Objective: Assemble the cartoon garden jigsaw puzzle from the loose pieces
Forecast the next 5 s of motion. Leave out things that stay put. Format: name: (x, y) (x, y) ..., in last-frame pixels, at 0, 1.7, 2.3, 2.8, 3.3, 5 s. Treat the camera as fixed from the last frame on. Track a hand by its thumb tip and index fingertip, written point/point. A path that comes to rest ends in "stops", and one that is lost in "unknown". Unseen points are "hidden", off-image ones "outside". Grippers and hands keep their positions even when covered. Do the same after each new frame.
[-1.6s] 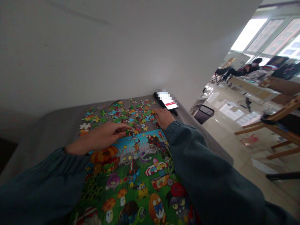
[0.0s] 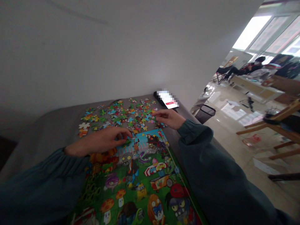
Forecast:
grey-blue jigsaw piece: (154, 114) (142, 149) (143, 151) (143, 149) (142, 149) (144, 146)
left hand: (128, 141)/(132, 139) (128, 165)/(145, 165) (130, 163)/(148, 162) (128, 163)/(147, 164) (127, 161)/(147, 163) (131, 153)/(148, 155)
right hand: (156, 119)/(150, 117) (149, 157)/(150, 149) (150, 158)/(150, 150) (149, 159)/(149, 150) (147, 159)/(149, 149) (143, 140)/(149, 138)

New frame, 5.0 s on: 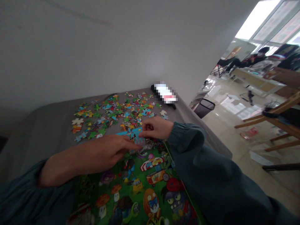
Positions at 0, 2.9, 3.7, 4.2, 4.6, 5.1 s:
left hand: (125, 149)/(143, 151) (98, 146)/(98, 132) unknown

